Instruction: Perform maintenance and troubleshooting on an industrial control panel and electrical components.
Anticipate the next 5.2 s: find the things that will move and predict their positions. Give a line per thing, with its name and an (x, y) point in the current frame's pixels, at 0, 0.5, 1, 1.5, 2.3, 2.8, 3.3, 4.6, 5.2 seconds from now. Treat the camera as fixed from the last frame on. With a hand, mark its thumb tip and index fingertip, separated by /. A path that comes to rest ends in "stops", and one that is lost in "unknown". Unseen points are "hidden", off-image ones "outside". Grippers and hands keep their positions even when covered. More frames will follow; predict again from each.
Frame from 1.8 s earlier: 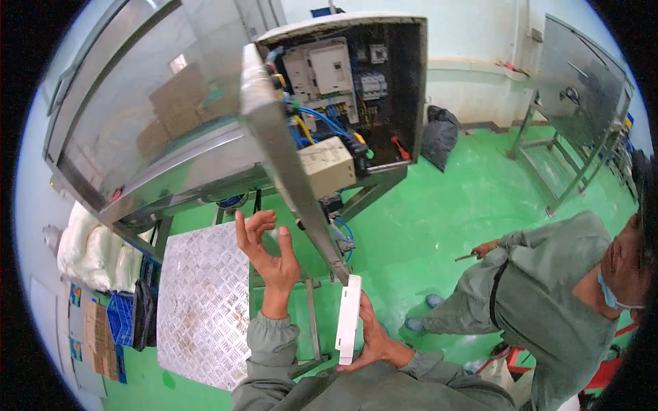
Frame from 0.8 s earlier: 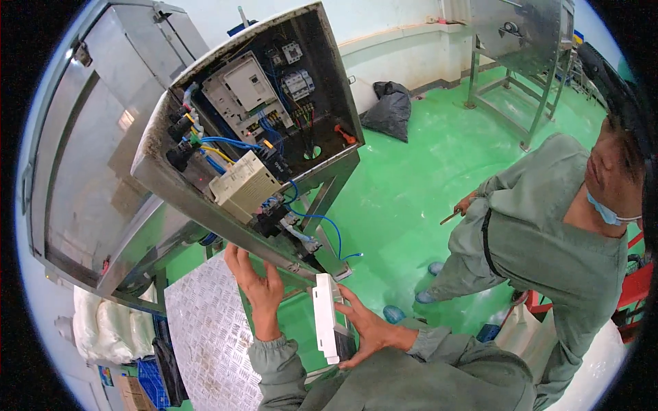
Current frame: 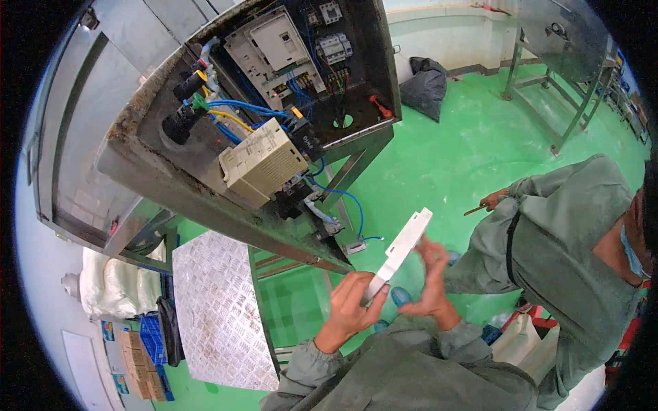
steel control cabinet door: (211, 164) (225, 152) (194, 176) (189, 184) (187, 178) (186, 183) (187, 184) (187, 183) (180, 187)
white and black inverter cover: (398, 255) (371, 250) (332, 267) (325, 266) (316, 270) stops
left hand: (387, 287)/(376, 280) (356, 284)/(348, 269) (330, 301)/(316, 291) (324, 300)/(312, 290) (315, 303)/(303, 294) stops
right hand: (398, 293)/(436, 237) (370, 121)/(368, 116) (297, 95)/(303, 87) (294, 93)/(297, 91) (354, 119)/(352, 95) (362, 117)/(355, 109) (312, 126)/(304, 108) (344, 74)/(349, 70) (308, 130)/(303, 100)

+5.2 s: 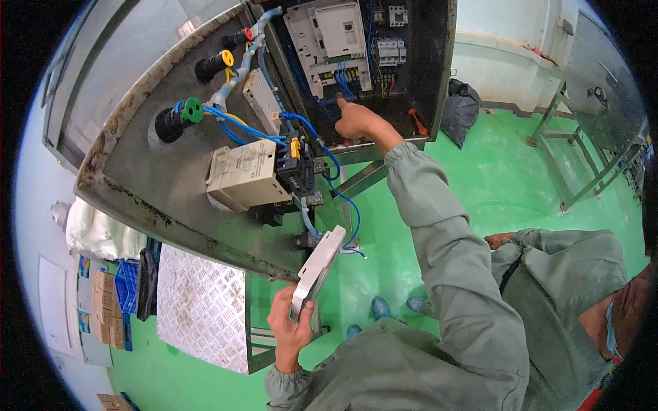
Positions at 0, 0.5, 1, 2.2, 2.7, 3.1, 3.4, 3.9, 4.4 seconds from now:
steel control cabinet door: (200, 154) (199, 156) (196, 150) (214, 151) (216, 152) (212, 152) stops
right hand: (342, 126)/(344, 94) (364, 136)/(360, 108) (354, 129)/(348, 96) (335, 120)/(337, 95) (344, 125)/(341, 92) (348, 124)/(347, 93) (341, 125)/(346, 94) (339, 120)/(343, 107) (362, 128)/(365, 116)

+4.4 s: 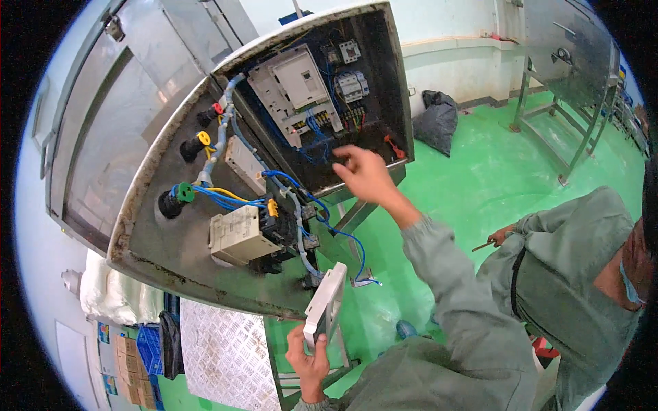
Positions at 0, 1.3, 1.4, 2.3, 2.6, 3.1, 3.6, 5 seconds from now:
steel control cabinet door: (208, 216) (211, 207) (211, 207) (220, 218) (209, 227) (213, 227) (240, 212) (243, 212)
white and black inverter cover: (326, 304) (349, 302) (348, 300) (347, 307) (345, 308) (395, 266) (337, 118) (303, 100)
left hand: (322, 336)/(311, 331) (339, 336)/(330, 331) (338, 335)/(326, 328) (342, 337)/(325, 324) (340, 343)/(326, 333) (362, 341)/(337, 328) (360, 334)/(339, 325) (359, 336)/(339, 326)
right hand: (338, 170)/(339, 158) (330, 347)/(371, 293) (330, 347)/(369, 292) (380, 304)/(396, 265) (340, 361)/(367, 288) (357, 311)/(406, 253) (313, 145)/(352, 89) (277, 122)/(317, 74)

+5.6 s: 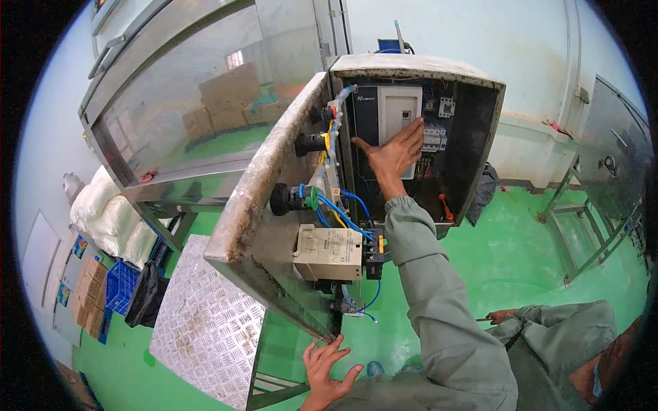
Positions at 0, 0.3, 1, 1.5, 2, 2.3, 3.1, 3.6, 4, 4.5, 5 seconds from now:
steel control cabinet door: (288, 216) (297, 216) (276, 215) (265, 219) (240, 216) (250, 230) (248, 218) (250, 200) (271, 200) (287, 201) (288, 204)
blue ethernet cable: (377, 286) (377, 286) (377, 286) (377, 286) (377, 286) (377, 286) (368, 271) (446, 282) (415, 297) (414, 252) (403, 235)
left hand: (362, 367)/(347, 352) (360, 365)/(346, 352) (360, 364)/(345, 351) (356, 364)/(344, 352) (352, 365)/(340, 352) (347, 369)/(334, 356) (335, 366)/(327, 358) (344, 360)/(337, 349) (349, 357)/(342, 347) stops
right hand: (359, 140)/(424, 119) (358, 141)/(422, 121) (410, 151)/(419, 140) (419, 139)/(422, 136) (409, 255)/(405, 265) (369, 332)/(363, 336) (388, 357)/(387, 358) (440, 311)/(435, 303) (464, 287)/(456, 277) (415, 135)/(408, 134) (405, 123)/(400, 122)

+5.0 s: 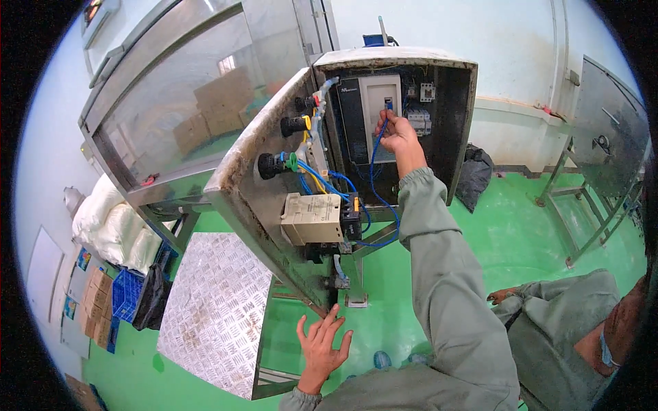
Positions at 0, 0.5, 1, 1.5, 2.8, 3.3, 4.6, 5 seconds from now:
steel control cabinet door: (283, 190) (280, 187) (281, 186) (281, 189) (273, 194) (272, 192) (277, 188) (303, 196)
blue ethernet cable: (391, 211) (385, 197) (382, 194) (403, 218) (403, 218) (405, 222) (418, 180) (418, 180)
orange-handled screwdriver: hidden hidden hidden hidden (422, 263) (421, 230) (410, 276) (384, 346)
left hand: (348, 333)/(341, 322) (348, 333)/(341, 322) (346, 333)/(340, 324) (345, 331)/(341, 321) (331, 323)/(316, 323) (331, 323)/(315, 321) (336, 324)/(323, 322) (357, 352)/(342, 336)
right hand: (388, 110)/(384, 110) (385, 104)/(381, 105) (384, 101)/(381, 102) (428, 180)/(429, 181) (410, 261)/(408, 263) (397, 228)/(409, 232) (399, 270)/(399, 281) (368, 342)/(371, 342)

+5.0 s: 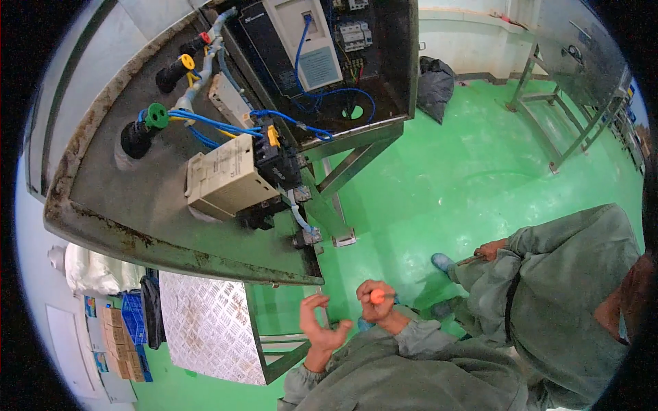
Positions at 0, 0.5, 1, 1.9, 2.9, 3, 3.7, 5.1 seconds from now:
steel control cabinet door: (175, 170) (175, 170) (242, 147) (329, 56) (327, 54) stops
orange-handled screwdriver: (377, 296) (312, 330) (322, 283) (305, 292) (313, 262) (314, 261) (315, 241) (315, 251)
left hand: (348, 311)/(328, 297) (324, 320)/(323, 317) (346, 265)/(329, 262) (320, 285)/(314, 291) (327, 259)/(321, 265) (327, 257)/(321, 263) (325, 240)/(320, 247) (325, 249)/(321, 253)
right hand: (359, 294)/(362, 292) (375, 260)/(374, 254) (356, 267)/(371, 256) (423, 80)/(429, 80) (412, 65)/(420, 52) (414, 65)/(424, 50) (324, 143)/(344, 143) (400, 127)/(402, 120)

